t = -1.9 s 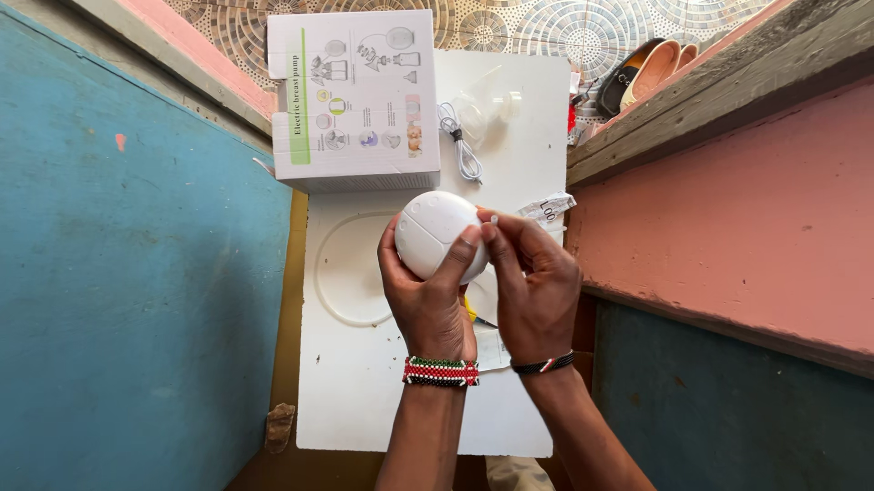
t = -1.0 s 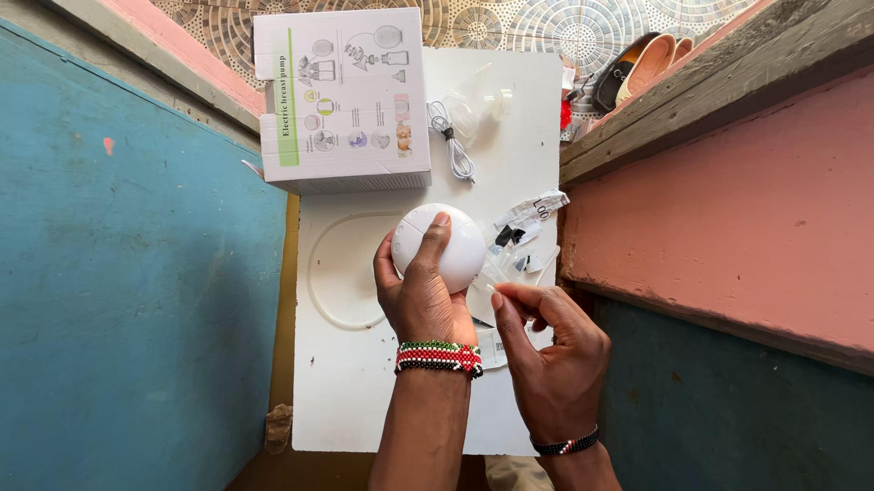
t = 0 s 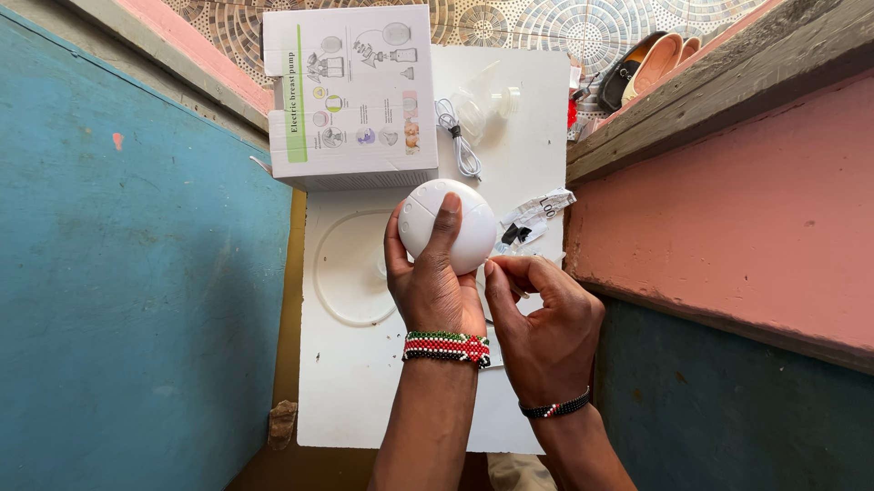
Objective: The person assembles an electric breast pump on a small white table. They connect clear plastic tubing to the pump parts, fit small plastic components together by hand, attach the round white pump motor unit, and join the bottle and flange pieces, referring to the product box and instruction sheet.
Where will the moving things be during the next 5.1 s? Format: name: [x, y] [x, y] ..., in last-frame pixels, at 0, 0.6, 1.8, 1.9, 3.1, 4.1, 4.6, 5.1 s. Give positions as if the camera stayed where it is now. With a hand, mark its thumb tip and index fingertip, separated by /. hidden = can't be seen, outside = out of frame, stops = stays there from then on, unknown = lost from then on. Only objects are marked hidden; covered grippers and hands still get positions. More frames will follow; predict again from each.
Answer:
round white pump motor unit: [447, 226] [437, 215] [425, 215] [426, 215] [347, 321] [382, 340] [391, 332] [400, 337]
clear branched plastic tubing: [490, 262] [488, 256] [471, 242] [475, 247] [451, 314] [443, 298] [438, 284] [449, 287]
left hand: [450, 205]/[410, 200] [434, 191]/[398, 188] [402, 191]/[400, 191] [404, 195]/[399, 195] [314, 309]/[330, 295] [361, 328]/[371, 325] [370, 323]/[385, 313] [353, 341]/[381, 334]
right hand: [490, 265]/[495, 261] [486, 258]/[495, 247] [470, 250]/[481, 242] [473, 257]/[485, 243] [505, 300]/[471, 313] [428, 311]/[428, 291] [418, 304]/[423, 294] [404, 336]/[419, 317]

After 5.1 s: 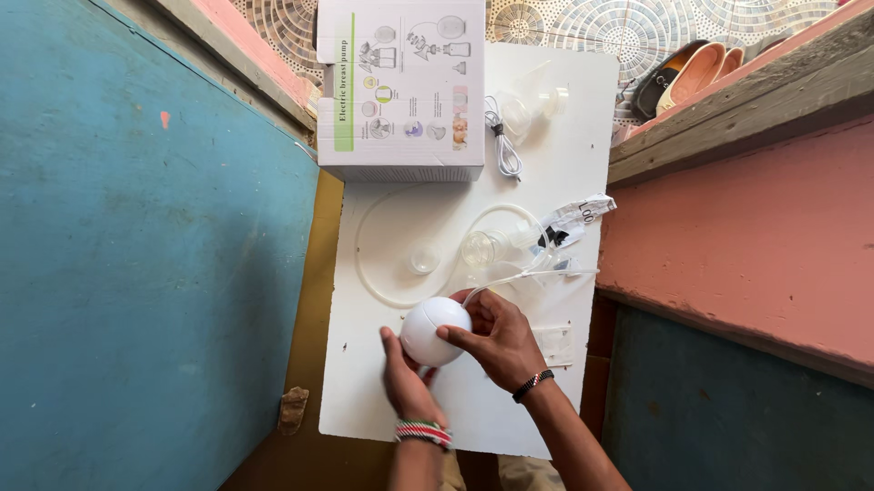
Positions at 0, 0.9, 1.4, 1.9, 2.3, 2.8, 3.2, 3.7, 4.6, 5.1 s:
round white pump motor unit: [436, 331] [446, 344] [458, 345] [468, 344] stops
clear branched plastic tubing: [489, 284] [501, 290] [526, 291] [560, 287] [558, 288] [542, 254] [522, 295] [441, 274] [422, 239] [422, 239]
clear round ridged cap: [479, 250] [479, 250] [479, 250] [479, 250] [479, 250] [479, 250] [479, 250] [479, 250] [480, 256] [526, 232]
left hand: [383, 332]/[409, 326] [469, 369]/[420, 318] [480, 350]/[429, 302] [521, 270]/[514, 258] [542, 243]/[532, 256] [528, 248]/[528, 252] [442, 316]/[448, 315] [392, 306]/[391, 309] [457, 253]/[463, 235] [488, 261]/[492, 227]
right hand: [440, 330]/[455, 313] [448, 339]/[468, 316] [559, 317]/[549, 308] [588, 271]/[593, 268] [558, 303]/[561, 292] [560, 301]/[540, 261] [619, 256]/[605, 255] [598, 229]/[588, 224] [479, 261]/[493, 243] [531, 224]/[538, 209]

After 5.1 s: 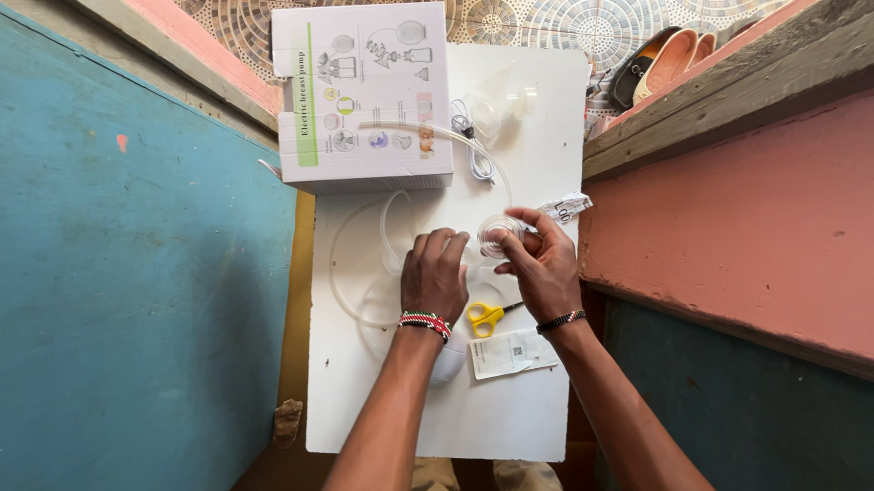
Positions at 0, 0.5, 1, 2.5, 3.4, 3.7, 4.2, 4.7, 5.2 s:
clear round ridged cap: [500, 236] [521, 286] [513, 334] [516, 334] [509, 339] [506, 338] [518, 321] [519, 324] [524, 318]
clear round plastic housing: hidden [450, 241] [416, 248] [420, 276] [457, 289] [467, 288] [448, 287] [458, 299] [465, 298]
translucent silicone diaphragm: hidden hidden hidden hidden [483, 297] [490, 294] [482, 288] [463, 299] [469, 298]
left hand: [464, 268]/[465, 234] [460, 249]/[456, 237] [420, 257]/[415, 255] [410, 280]/[422, 283] [452, 297]/[463, 295] [466, 300]/[470, 276] [451, 299]/[452, 286] [464, 320]/[441, 267] [471, 328]/[455, 266]
right hand: [500, 231]/[508, 213] [524, 267]/[516, 265] [495, 307]/[495, 323] [501, 321]/[515, 318] [506, 304]/[496, 285] [500, 302]/[487, 288] [503, 296]/[497, 277] [489, 300]/[485, 291] [488, 297]/[488, 290]

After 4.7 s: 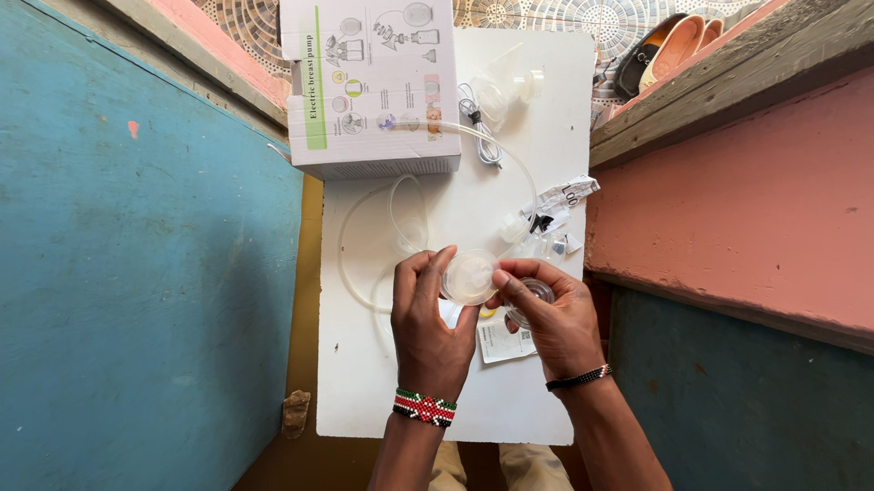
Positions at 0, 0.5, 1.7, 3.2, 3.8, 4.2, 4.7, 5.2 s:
clear round ridged cap: [530, 301] [535, 296] [498, 322] stops
clear round plastic housing: [468, 277] [475, 277] [451, 278] [380, 192] [388, 186] [406, 190] [456, 211] [462, 228]
translucent silicone diaphragm: [472, 278] [479, 277] [452, 278] [382, 190] [390, 185] [407, 190] [458, 210] [471, 226]
electric breast pump box: [371, 80] [371, 80] [371, 80] [384, 105] [374, 96] [367, 89] stops
left hand: [474, 298]/[452, 245] [481, 306]/[466, 243] [449, 269]/[448, 259] [359, 181]/[359, 182] [373, 177]/[369, 178] [402, 189]/[392, 175] [425, 219]/[416, 198] [435, 226]/[442, 208]
right hand: [499, 279]/[494, 270] [498, 276]/[497, 270] [483, 337]/[504, 296] [461, 78]/[464, 21] [449, 126]/[442, 77] [430, 186]/[420, 153] [448, 242]/[460, 171] [466, 260]/[476, 196]

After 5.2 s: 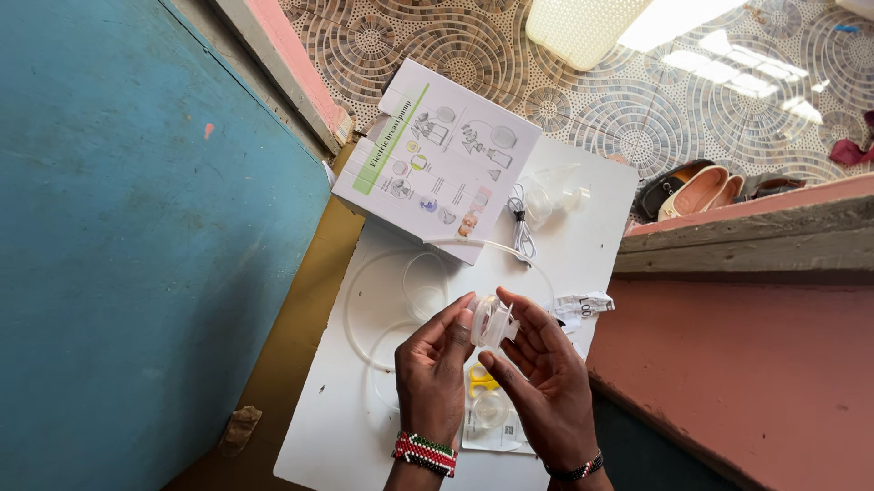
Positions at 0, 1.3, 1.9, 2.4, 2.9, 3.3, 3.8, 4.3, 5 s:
clear round plastic housing: [489, 322] [478, 359] [487, 368] [499, 330] [484, 351] [487, 333] [492, 328] [501, 338] [543, 359]
translucent silicone diaphragm: [498, 323] [478, 361] [487, 372] [498, 334] [483, 355] [487, 338] [491, 332] [501, 341] [545, 362]
left hand: [465, 313]/[474, 294] [488, 357]/[494, 324] [494, 366]/[472, 355] [479, 342]/[472, 321] [475, 353]/[469, 334] [480, 341]/[487, 323] [483, 332]/[477, 303] [475, 326]/[496, 302] [529, 398]/[500, 335]
right hand: [486, 356]/[510, 296] [500, 371]/[500, 341] [501, 367]/[500, 360] [523, 347]/[523, 333] [497, 367]/[511, 332] [498, 349]/[511, 327] [508, 344]/[517, 324] [528, 346]/[522, 319] [567, 378]/[538, 348]

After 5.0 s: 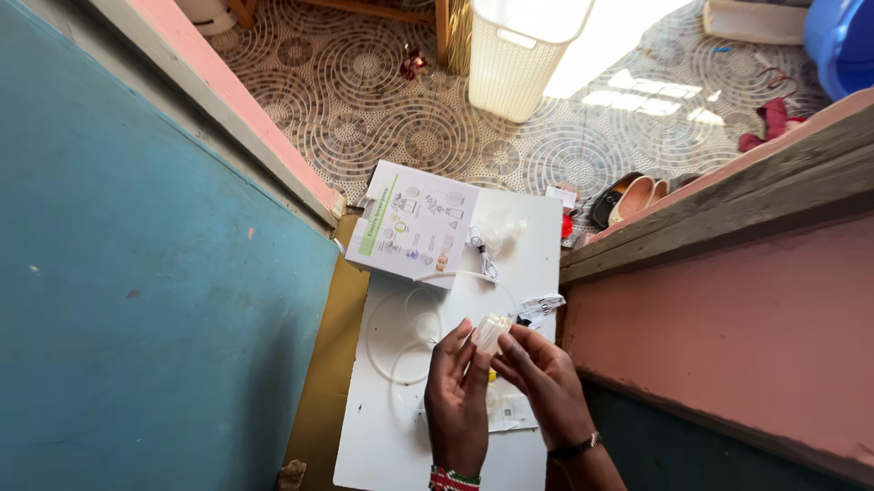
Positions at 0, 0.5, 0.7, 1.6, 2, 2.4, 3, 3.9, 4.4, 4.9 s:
clear round ridged cap: [494, 405] [494, 405] [494, 405] [494, 405] [494, 405] hidden hidden [504, 347] [472, 388] [488, 404]
clear round plastic housing: [492, 334] [513, 348] [531, 365] [519, 341] [512, 350] [511, 371] [505, 358] [535, 388] [506, 411] [521, 417]
translucent silicone diaphragm: [493, 336] [513, 350] [531, 369] [519, 344] [514, 350] [513, 371] [507, 358] hidden hidden hidden
left hand: [481, 352]/[465, 324] [502, 358]/[497, 328] [522, 381]/[504, 355] [508, 362]/[492, 346] [490, 353]/[494, 356] [480, 342]/[509, 353] [478, 330]/[515, 355] [542, 397]/[524, 355] [472, 397]/[489, 389] [520, 422]/[514, 392]
right hand: [507, 342]/[495, 331] [530, 368]/[536, 334] [545, 377]/[557, 354] [529, 365]/[544, 323] [535, 377]/[537, 342] [540, 382]/[550, 382] [523, 355]/[536, 369] [578, 345]/[526, 379] [546, 390]/[502, 413] [543, 398]/[507, 404]

